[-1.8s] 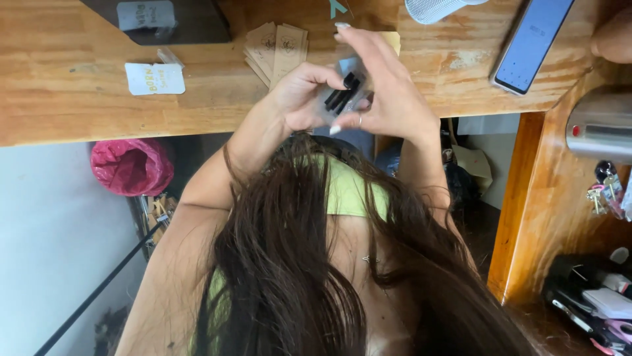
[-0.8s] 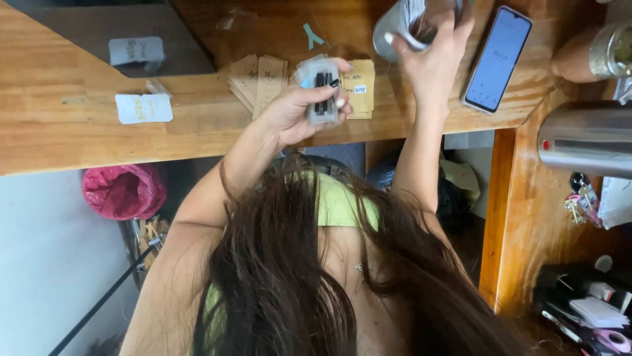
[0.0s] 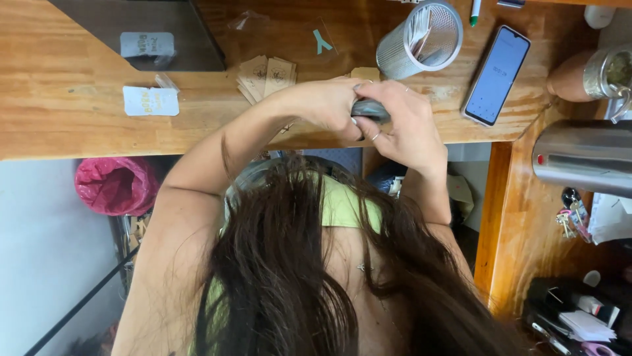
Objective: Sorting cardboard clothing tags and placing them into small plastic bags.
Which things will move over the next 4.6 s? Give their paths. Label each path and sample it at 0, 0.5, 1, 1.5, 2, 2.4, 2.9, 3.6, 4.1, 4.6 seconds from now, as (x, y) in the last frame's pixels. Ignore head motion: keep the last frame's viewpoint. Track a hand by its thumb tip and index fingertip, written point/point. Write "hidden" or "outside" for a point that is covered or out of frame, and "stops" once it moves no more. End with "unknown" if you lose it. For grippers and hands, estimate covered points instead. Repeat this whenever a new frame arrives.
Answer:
bunch of small plastic bags with hair clips: (370, 110) (495, 40) (454, 21) (451, 22) (461, 29) (456, 25) hidden hidden (429, 41) (429, 41)
white mesh pen cup: (419, 41) (425, 40) (428, 32) (426, 37) (430, 42) (429, 44) (419, 45) (405, 46) (417, 42) (417, 42)
stack of yellow cardboard tags: (364, 74) (364, 74) (364, 74) (364, 74) (364, 74) (364, 74) (364, 74) (364, 74) (359, 91) (353, 84)
left hand: (353, 132)/(365, 114) (402, 91)/(431, 20) (406, 63)/(425, 43) (406, 58)/(418, 50) (402, 91)/(411, 57) (404, 94)/(410, 63) (411, 102)/(410, 67) (296, 109)/(302, 97) (344, 117)/(342, 86) (340, 110)/(335, 84)
right hand: (361, 118)/(361, 93) (493, 47)/(519, 29) (453, 26)/(480, 0) (454, 25)/outside (470, 29)/outside (463, 26)/outside (437, 36)/(436, 9) (397, 69)/(423, 18) (364, 99)/(399, 78) (358, 101)/(369, 74)

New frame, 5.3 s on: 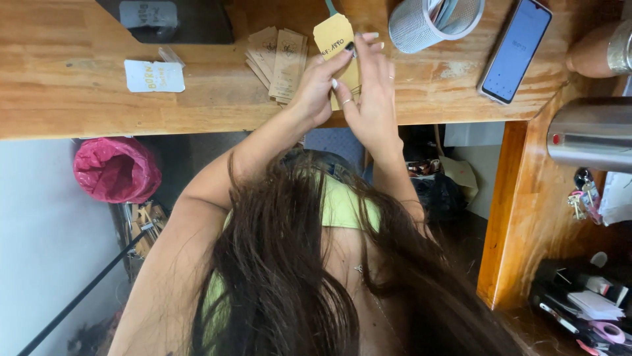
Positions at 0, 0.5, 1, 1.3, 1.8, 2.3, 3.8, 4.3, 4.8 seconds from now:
stack of yellow cardboard tags: (338, 54) (326, 76) (315, 97) (325, 71) (328, 65) (329, 74) (320, 60) (323, 55) (325, 50)
left hand: (352, 51)/(364, 40) (340, 70)/(346, 61) (337, 77)/(350, 60) (332, 84)/(335, 70) (329, 79)/(334, 79) (338, 83)/(349, 77) (321, 69)/(323, 55) (320, 61)/(326, 50) (335, 55)/(344, 40)
right hand: (340, 81)/(358, 37) (292, 138)/(315, 53) (299, 122)/(324, 35) (325, 97)/(334, 23) (326, 78)/(335, 39) (337, 63)/(335, 44) (338, 61)/(349, 42) (340, 57)/(348, 52) (348, 57)/(375, 14)

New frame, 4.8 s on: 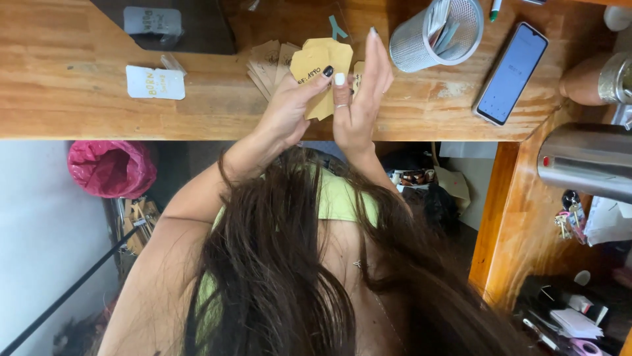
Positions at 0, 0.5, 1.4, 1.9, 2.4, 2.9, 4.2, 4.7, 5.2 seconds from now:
stack of yellow cardboard tags: (320, 73) (342, 91) (338, 80) (341, 85) (358, 97) (479, 44) (509, 39) (471, 31) (467, 32)
left hand: (331, 75)/(340, 59) (346, 112)/(351, 91) (326, 101)/(330, 63) (305, 72)/(300, 17) (332, 58)/(347, 40) (402, 69)/(433, 37) (424, 77)/(442, 23) (429, 82)/(427, 49) (414, 53)/(420, 60)
right hand: (343, 78)/(372, 39) (342, 80)/(348, 80) (355, 64)/(347, 54) (355, 73)/(363, 61) (354, 95)/(360, 86) (490, 51)/(488, 47) (513, 33)/(519, 29) (482, 26)/(494, 13) (480, 31)/(483, 19)

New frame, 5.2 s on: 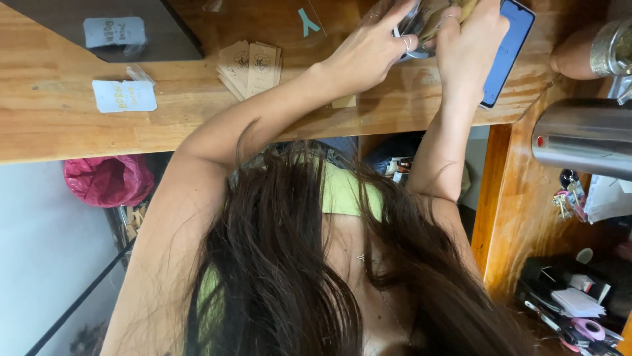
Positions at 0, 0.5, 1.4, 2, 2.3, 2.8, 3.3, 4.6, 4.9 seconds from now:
stack of yellow cardboard tags: (446, 16) (440, 21) (427, 33) stops
single yellow price tag: (345, 100) (345, 100) (345, 100) (345, 100) (345, 100) (345, 100) (330, 119) (289, 66) (289, 66)
teal hair clip in clear bag: (308, 23) (308, 23) (308, 23) (291, 50) (305, 108) (304, 98) (247, 69) (452, 16) hidden
left hand: (395, 42)/(402, 49) (400, 53)/(419, 15) (266, 43)/(271, 23) (274, 78)/(277, 76) (282, 100)/(293, 92) (313, 94)/(328, 73) (243, 48)/(243, 53) (405, 35)/(418, 27) (402, 54)/(404, 27)
right hand: (462, 13)/outside outside (395, 51)/(421, 3) (273, 107)/(298, 44) (313, 139)/(307, 113) (304, 107)/(305, 101) (342, 136)/(333, 132) (489, 6)/(476, 14) (450, 7)/(451, 13)

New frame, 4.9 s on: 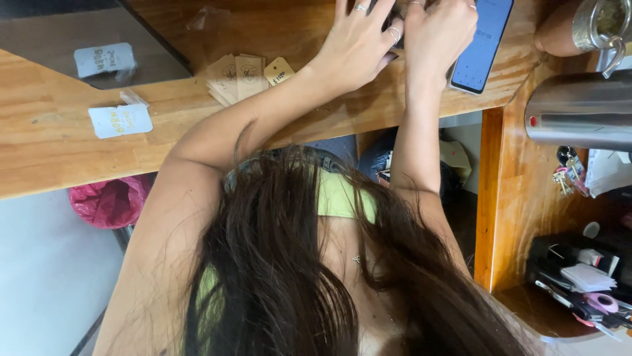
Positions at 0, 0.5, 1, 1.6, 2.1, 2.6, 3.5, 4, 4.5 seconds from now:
white mesh pen cup: (400, 22) (382, 27) (373, 37) stops
single yellow price tag: (279, 72) (279, 72) (279, 72) (279, 72) (286, 61) (294, 57) (262, 71) hidden hidden
stack of brown kraft tags: (237, 79) (237, 79) (241, 88) (252, 78) (248, 77) (258, 80) (276, 77) (291, 74) (288, 63)
left hand: (389, 51)/(388, 24) (363, 63)/(366, 34) (238, 122)/(201, 86) (257, 87)/(252, 71) (232, 68)/(208, 57) (254, 76)/(245, 65) (262, 48)/(260, 40) (269, 59)/(258, 39) (261, 55)/(276, 58)
right hand: outside/(433, 5) (425, 10)/(417, 6) (308, 85)/(321, 50) (265, 103)/(266, 69) (290, 73)/(303, 36) (306, 77)/(305, 45) (287, 89)/(280, 64) (308, 83)/(296, 65) (307, 71)/(291, 56)

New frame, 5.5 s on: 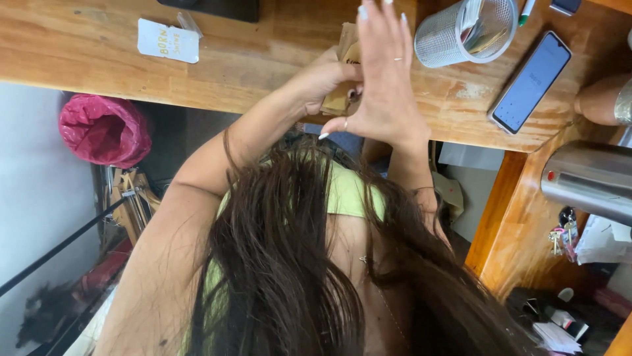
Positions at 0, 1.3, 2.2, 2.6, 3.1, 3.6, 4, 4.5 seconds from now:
single yellow price tag: (341, 91) (371, 70) (384, 69) (393, 73) (379, 80) (407, 98) (405, 102) (391, 90)
stack of brown kraft tags: (345, 67) (356, 51) (353, 56) (355, 66) (346, 62) (352, 83) (365, 86) (361, 81)
left hand: (372, 69)/(373, 57) (367, 78)/(365, 63) (369, 76)/(370, 55) (363, 76)/(368, 61) (360, 80)/(358, 62) (368, 90)/(370, 77) (370, 96)/(372, 81) (371, 92)/(371, 83)
right hand: (313, 136)/(363, 22) (378, 61)/(379, 45) (385, 58)/(407, 43) (392, 64)/(399, 43) (373, 76)/(377, 66) (403, 97)/(409, 87) (402, 104)/(410, 90) (385, 91)/(394, 76)

